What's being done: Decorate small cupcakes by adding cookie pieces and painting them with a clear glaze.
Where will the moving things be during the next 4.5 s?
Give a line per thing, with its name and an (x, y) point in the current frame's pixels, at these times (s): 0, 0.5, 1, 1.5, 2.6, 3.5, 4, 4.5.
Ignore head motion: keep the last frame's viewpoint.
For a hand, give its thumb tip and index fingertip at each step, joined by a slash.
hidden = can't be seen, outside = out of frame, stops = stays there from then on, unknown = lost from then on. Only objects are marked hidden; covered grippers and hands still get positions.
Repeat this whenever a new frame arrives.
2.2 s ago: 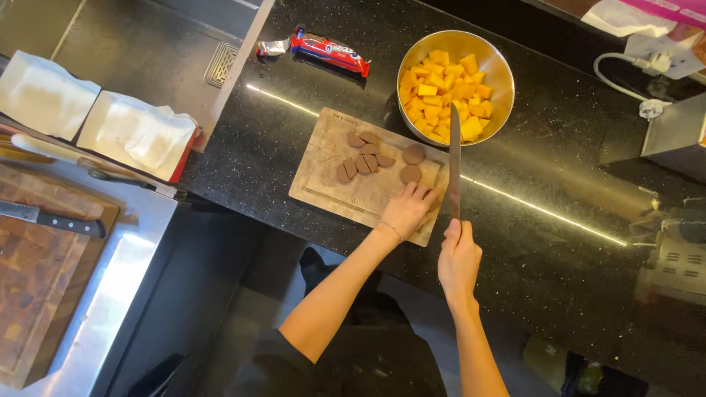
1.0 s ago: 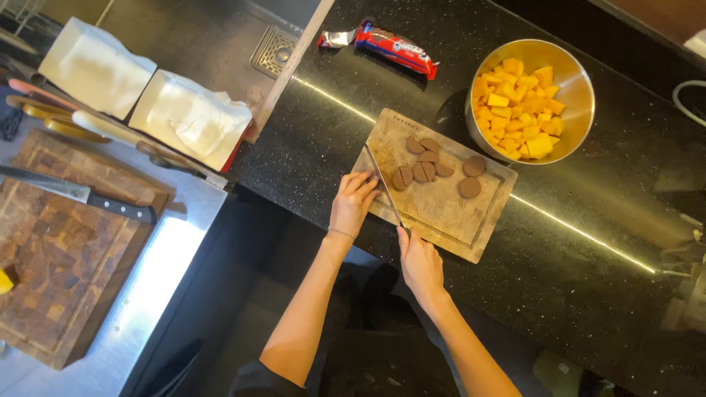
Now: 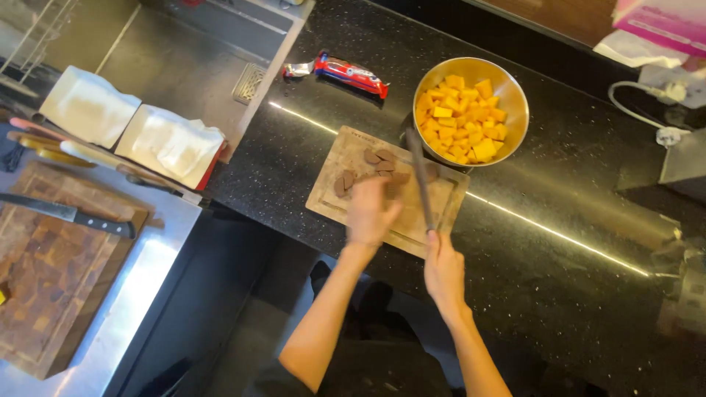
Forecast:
kitchen knife with dark handle: (422, 187) (368, 204) (362, 200) (357, 203) (379, 188) (386, 228) (393, 208) (368, 215)
round chocolate cookie: (393, 190) (334, 207) (340, 212) (329, 218) (341, 204) (368, 210) (382, 209) (382, 209)
round chocolate cookie: (430, 172) (430, 172) (430, 172) (430, 172) (430, 172) (430, 172) (365, 197) (315, 216)
left hand: (396, 200)/(380, 182) (345, 212)/(333, 193) (343, 219)/(331, 197) (334, 226)/(319, 202) (348, 218)/(333, 193) (371, 221)/(370, 208) (378, 203)/(365, 181) (338, 219)/(321, 202)
right hand: (434, 234)/(429, 243) (382, 240)/(388, 247) (381, 238)/(388, 243) (378, 237)/(386, 241) (393, 230)/(395, 232) (396, 266)/(411, 269) (401, 254)/(401, 256) (391, 259)/(393, 263)

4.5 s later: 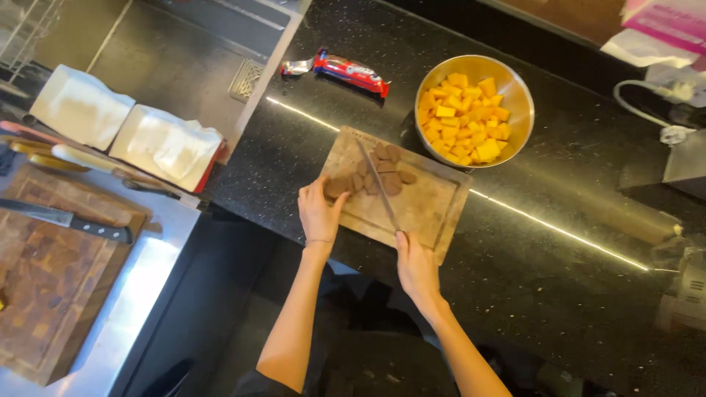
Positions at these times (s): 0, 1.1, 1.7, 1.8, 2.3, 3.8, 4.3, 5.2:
kitchen knife with dark handle: (381, 190) (384, 206) (611, 221) (595, 221) (306, 122) hidden hidden hidden
light wooden cutting board: (394, 195) (394, 195) (394, 195) (394, 195) (394, 195) outside outside outside
round chocolate cookie: (333, 189) (359, 198) outside stops
left hand: (350, 194)/(334, 175) (370, 202)/(369, 188) (351, 194)/(345, 183) (354, 187)/(350, 179) (299, 264)/(299, 265) outside outside outside
right hand: (403, 234)/(404, 238) (395, 244)/(408, 249) (573, 253)/(590, 262) (575, 251)/(591, 261) (344, 155)/(354, 141) (201, 353)/(205, 328) outside outside

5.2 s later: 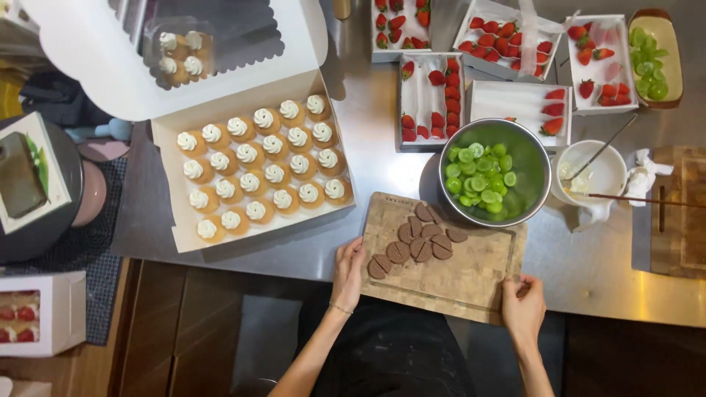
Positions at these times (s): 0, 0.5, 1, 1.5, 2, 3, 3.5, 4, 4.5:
light wooden cutting board: (442, 257) (425, 251) stops
white box of mini cupcakes: (259, 165) (271, 169) (229, 170) stops
chocolate cookie half: hidden hidden hidden hidden (377, 250) (182, 120) (180, 122) (169, 116) (157, 124)
chocolate cookie half: hidden hidden hidden hidden (365, 254) (340, 251) stops
left hand: (358, 250)/(360, 239) (219, 264)/(223, 255) (149, 234)/(186, 225) (274, 275)/(278, 265) (367, 264)/(360, 237) (154, 195)/(158, 187) (151, 194)/(154, 186) (152, 192)/(157, 184) (233, 223)/(230, 203)
right hand: (507, 277)/(519, 279) (381, 205)/(394, 186) (344, 202)/(355, 198) (385, 263)/(394, 266) (391, 248)/(392, 244) (191, 125)/(197, 117) (189, 124)/(191, 119) (178, 124)/(181, 113) (385, 251)/(392, 245)

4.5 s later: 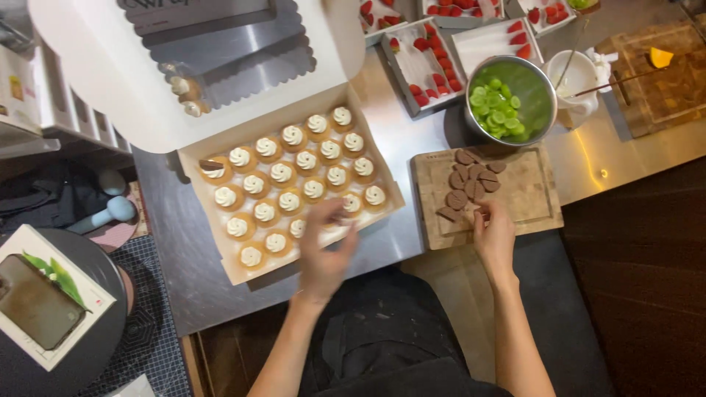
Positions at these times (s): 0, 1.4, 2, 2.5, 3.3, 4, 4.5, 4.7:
chocolate cookie half: (447, 214) (472, 171) (471, 181) (270, 174) (246, 184) (241, 186) stops
left hand: (355, 229)/(345, 211) (463, 177)/(457, 171) (467, 186)/(456, 171) (191, 299)/(193, 285) (170, 305)/(173, 293) (435, 237)/(426, 214) (470, 207)/(461, 182) (479, 210)/(478, 180)
right hand: (478, 206)/(480, 199) (487, 177)/(480, 156) (475, 186)/(474, 178) (279, 176)/(283, 167) (255, 186)/(252, 178) (514, 180)/(504, 171) (496, 194)/(488, 188) (480, 198)/(475, 191)

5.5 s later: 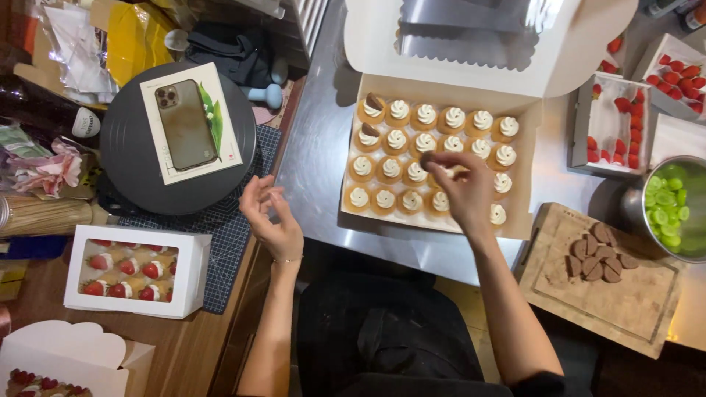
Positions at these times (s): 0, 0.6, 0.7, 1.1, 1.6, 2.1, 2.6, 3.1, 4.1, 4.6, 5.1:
chocolate cookie half: (427, 160) (366, 153) (366, 153) (378, 159) stops
chocolate cookie half: (574, 266) (574, 266) (574, 266) (574, 266) (583, 260) (593, 253) (620, 241) (372, 179) (371, 186) (377, 194) (377, 194)
left hand: (281, 194)/(259, 178) (259, 198)/(241, 184) (257, 197)/(240, 184) (306, 207)/(288, 190) (560, 263)/(565, 235) (582, 277)/(627, 248) (411, 242)/(408, 225) (268, 211)/(262, 200) (263, 206)/(257, 197) (566, 261)/(573, 240) (568, 258)/(588, 228)
right hand: (434, 165)/(439, 158) (372, 159)/(373, 152) (371, 160)/(372, 153) (415, 163)/(422, 148) (651, 296)/(627, 281) (584, 261)/(576, 240) (617, 247)/(619, 234) (374, 183)/(378, 176) (370, 190)/(373, 181) (668, 297)/(647, 278) (595, 253)/(592, 246)

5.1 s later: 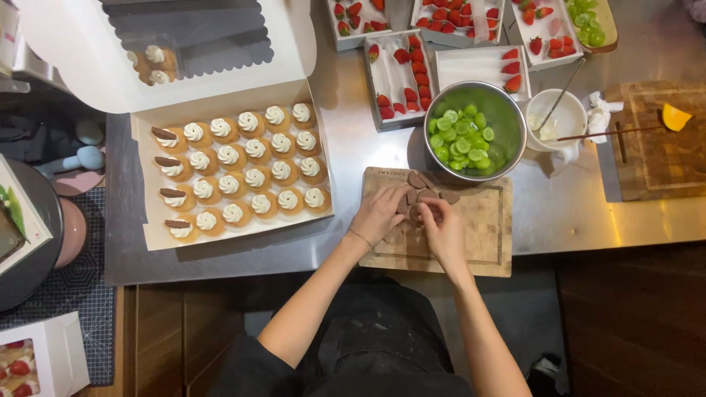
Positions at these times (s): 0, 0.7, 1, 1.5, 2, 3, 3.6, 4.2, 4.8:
chocolate cookie half: (417, 204) (286, 117) (236, 116) (239, 123) (227, 124) stops
chocolate cookie half: hidden hidden hidden hidden hidden (417, 202) (237, 147) (225, 153) (203, 149)
left hand: (405, 219)/(407, 187) (131, 201)/(98, 186) (47, 231)/(21, 224) (51, 218)/(30, 212) (317, 211)/(312, 184) (413, 198)/(413, 192) (138, 242)/(148, 232) (51, 248)/(59, 237) (241, 222)/(231, 219)
right hand: (423, 207)/(425, 201) (296, 124)/(301, 114) (247, 123)/(249, 114) (252, 129)/(252, 119) (400, 181)/(403, 167) (429, 203)/(429, 195) (270, 148)/(274, 139) (255, 157)/(258, 149) (327, 167)/(325, 167)

